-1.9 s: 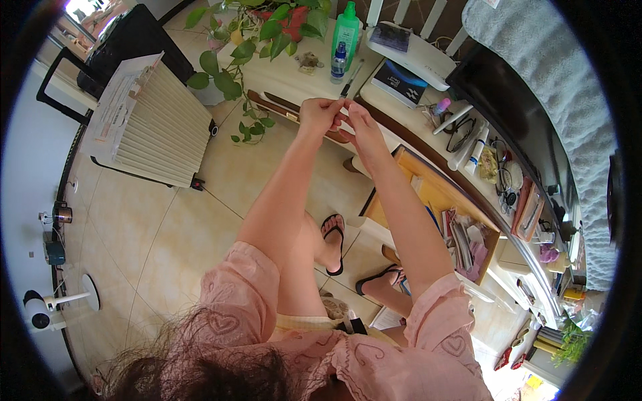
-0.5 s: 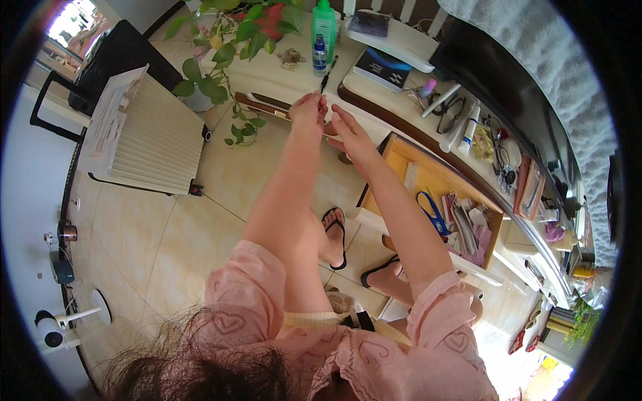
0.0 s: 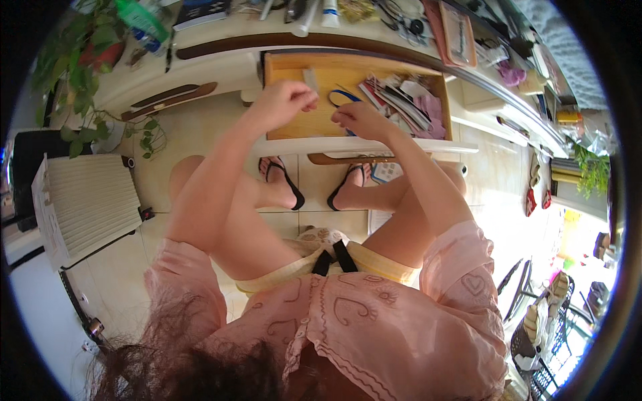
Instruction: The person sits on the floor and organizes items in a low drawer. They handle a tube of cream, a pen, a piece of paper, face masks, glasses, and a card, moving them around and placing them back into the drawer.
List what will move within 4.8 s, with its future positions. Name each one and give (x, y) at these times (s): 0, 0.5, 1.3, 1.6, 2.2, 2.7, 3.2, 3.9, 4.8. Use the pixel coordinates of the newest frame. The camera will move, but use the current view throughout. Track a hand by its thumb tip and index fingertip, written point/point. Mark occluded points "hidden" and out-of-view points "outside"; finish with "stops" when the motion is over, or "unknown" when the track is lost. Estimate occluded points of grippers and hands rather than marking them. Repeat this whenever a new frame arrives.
stack of black and white face masks: (399, 103) (399, 103) (402, 97) (375, 84) (412, 96) (417, 99) (447, 110) (456, 227) (441, 224)
bunch of pink face masks: hidden (393, 113) (393, 113) (366, 113) (360, 103) (347, 107) (353, 113) (453, 209) (434, 214)
left hand: (313, 96)/(313, 101) (339, 141)/(332, 145) (360, 131)/(354, 124) (362, 106)/(358, 108) (348, 84)/(345, 86) (347, 81)/(345, 87) (363, 90)/(356, 99) (457, 192)/(452, 192) (438, 198)/(431, 198)
right hand: (335, 118)/(337, 119) (376, 122)/(373, 118) (402, 105)/(396, 104) (378, 101)/(377, 93) (414, 107)/(416, 102) (419, 106)/(421, 102) (444, 120)/(446, 113) (450, 224)/(442, 220) (428, 219)/(422, 216)

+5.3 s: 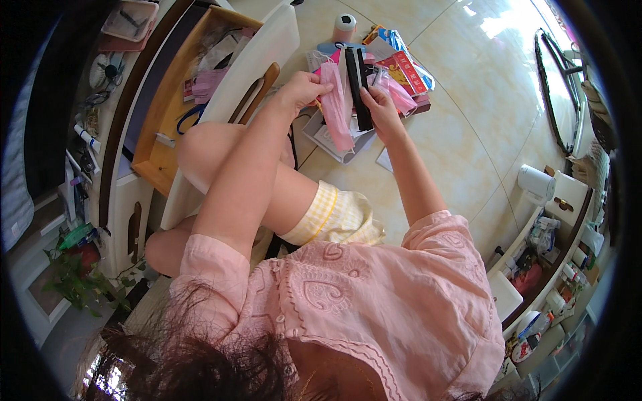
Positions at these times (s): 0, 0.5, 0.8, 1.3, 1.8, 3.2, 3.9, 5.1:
stack of black and white face masks: (355, 88) (369, 93) (362, 98) (362, 98) (362, 98) hidden hidden hidden
bunch of pink face masks: (335, 105) (336, 101) (335, 100) (335, 101) (342, 94) (183, 135) (178, 139) (180, 130)
single pink face mask: (396, 93) (396, 93) (396, 93) (396, 91) (426, 82) (139, 135) (142, 137) hidden
left hand: (336, 85)/(333, 90) (333, 80)/(332, 84) (331, 79)/(332, 83) (334, 78)/(333, 83) (334, 74)/(335, 77) (163, 142)/(170, 135) stops
right hand: (361, 89)/(353, 92) (378, 93)/(373, 95) (384, 104)/(383, 100) (410, 104)/(408, 101) (446, 89)/(443, 83) (242, 55)/(236, 38) (226, 65)/(224, 62) (193, 91)/(200, 91)

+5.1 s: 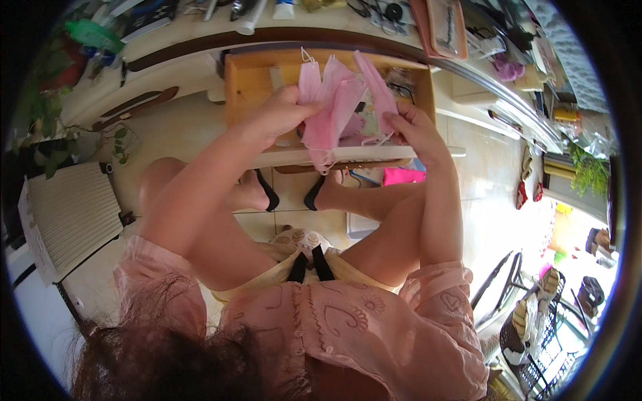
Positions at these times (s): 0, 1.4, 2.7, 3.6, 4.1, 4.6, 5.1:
bunch of pink face masks: (325, 108) (327, 105) (285, 97) (288, 93) (297, 98) (304, 97) (304, 81)
spool of black thread: (413, 137) (413, 137) (413, 137) (413, 137) (413, 132) (411, 97) (347, 82)
left hand: (323, 106)/(322, 105) (335, 99)/(332, 105) (283, 71)/(293, 75) (311, 92)/(308, 94) (319, 97)/(316, 100) (325, 99)/(323, 102) (329, 72)/(332, 78)
right hand: (387, 117)/(383, 119) (334, 112)/(335, 105) (309, 128)/(311, 123) (407, 125)/(406, 124) (415, 126)/(415, 124) (425, 106)/(425, 104) (374, 94)/(372, 84)

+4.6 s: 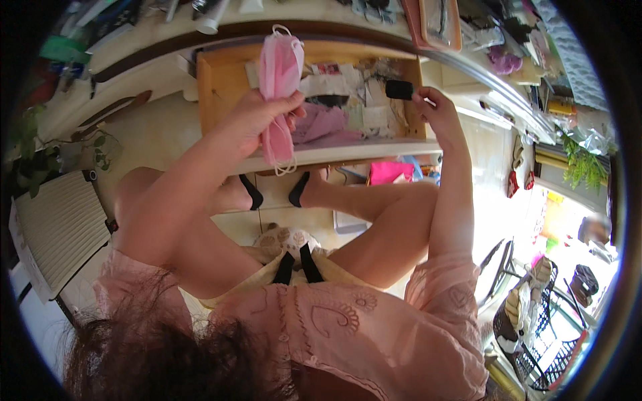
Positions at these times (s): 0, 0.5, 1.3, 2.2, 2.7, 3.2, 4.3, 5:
bunch of pink face masks: (280, 95) (278, 80) (275, 73) (270, 76) (285, 80) (283, 77) (280, 76) (273, 131)
spool of black thread: (399, 90) (323, 82) (325, 71) (373, 41) outside outside outside outside
left hand: (303, 97)/(302, 99) (304, 69)/(310, 74) (311, 82)/(311, 67) (298, 67)/(296, 67) (308, 76)/(306, 78) (307, 71)/(306, 76) (305, 72)/(303, 75) (302, 129)/(298, 125)
right hand: (414, 100)/(414, 98) (357, 91)/(355, 80) (338, 84)/(343, 55) (356, 58)/(378, 33) (326, 13)/outside (317, 5)/outside (334, 7)/outside (284, 109)/(292, 86)

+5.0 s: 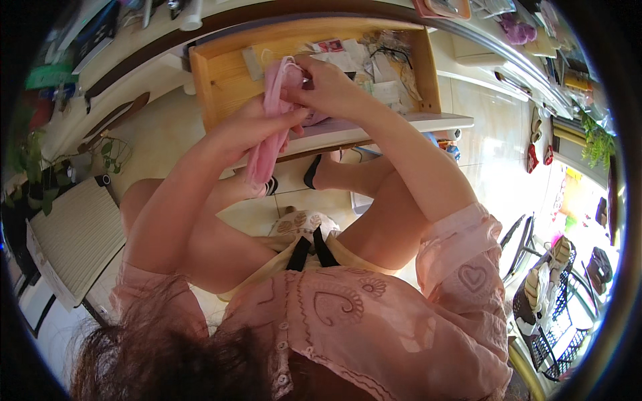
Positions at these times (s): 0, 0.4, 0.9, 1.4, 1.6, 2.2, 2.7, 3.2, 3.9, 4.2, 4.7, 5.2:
bunch of pink face masks: (275, 118) (267, 100) (271, 91) (270, 77) (270, 70) (285, 62) (344, 64) (329, 65) (125, 127) (118, 122) (137, 116) (261, 121)
folded green banknote: hidden (362, 95) (371, 70) (308, 68) (295, 73) (304, 76) (283, 73) (273, 65) (64, 129) (68, 104) stops
left hand: (304, 114)/(301, 109) (284, 96)/(284, 93) (266, 60)/(280, 90) (274, 71)/(281, 60) (275, 54)/(289, 59) (297, 67)/(301, 65) (268, 39)/(286, 54) (253, 56)/(254, 54) (71, 137)/(74, 135) (73, 112)/(75, 112) (82, 108)/(86, 105) (280, 107)/(260, 62)
right hand: (283, 94)/(290, 68) (362, 70)/(361, 61) (376, 64)/(375, 62) (317, 56)/(321, 61) (308, 55)/(316, 62) (298, 50)/(287, 48) (340, 27)/(329, 34) (295, 43)/(301, 46) (94, 120)/(102, 120) (92, 119)/(99, 120) (110, 111)/(117, 113) (259, 65)/(242, 84)

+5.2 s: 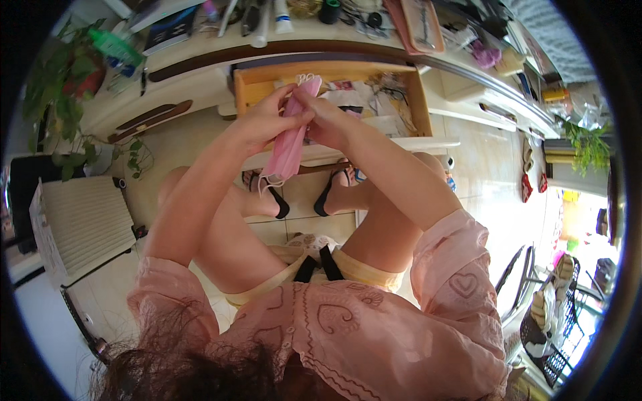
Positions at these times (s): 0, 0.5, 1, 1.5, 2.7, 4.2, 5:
bunch of pink face masks: (292, 130) (294, 126) (293, 125) (293, 114) (277, 80) (279, 93) (282, 115)
thin-framed glasses: (393, 94) (393, 94) (393, 94) (394, 87) (296, 51) (360, 81) (361, 65)
left hand: (311, 115)/(295, 87) (303, 126)/(304, 91) (291, 128)/(309, 129) (303, 108)/(316, 107) (294, 65)/(301, 70) (303, 89)/(304, 78) (297, 108)/(301, 102)
right hand: (295, 88)/(280, 101) (353, 117)/(357, 118) (397, 109)/(398, 100) (408, 90)/(404, 89) (367, 68)/(355, 68) (380, 71)/(381, 64) (402, 61)/(403, 60)

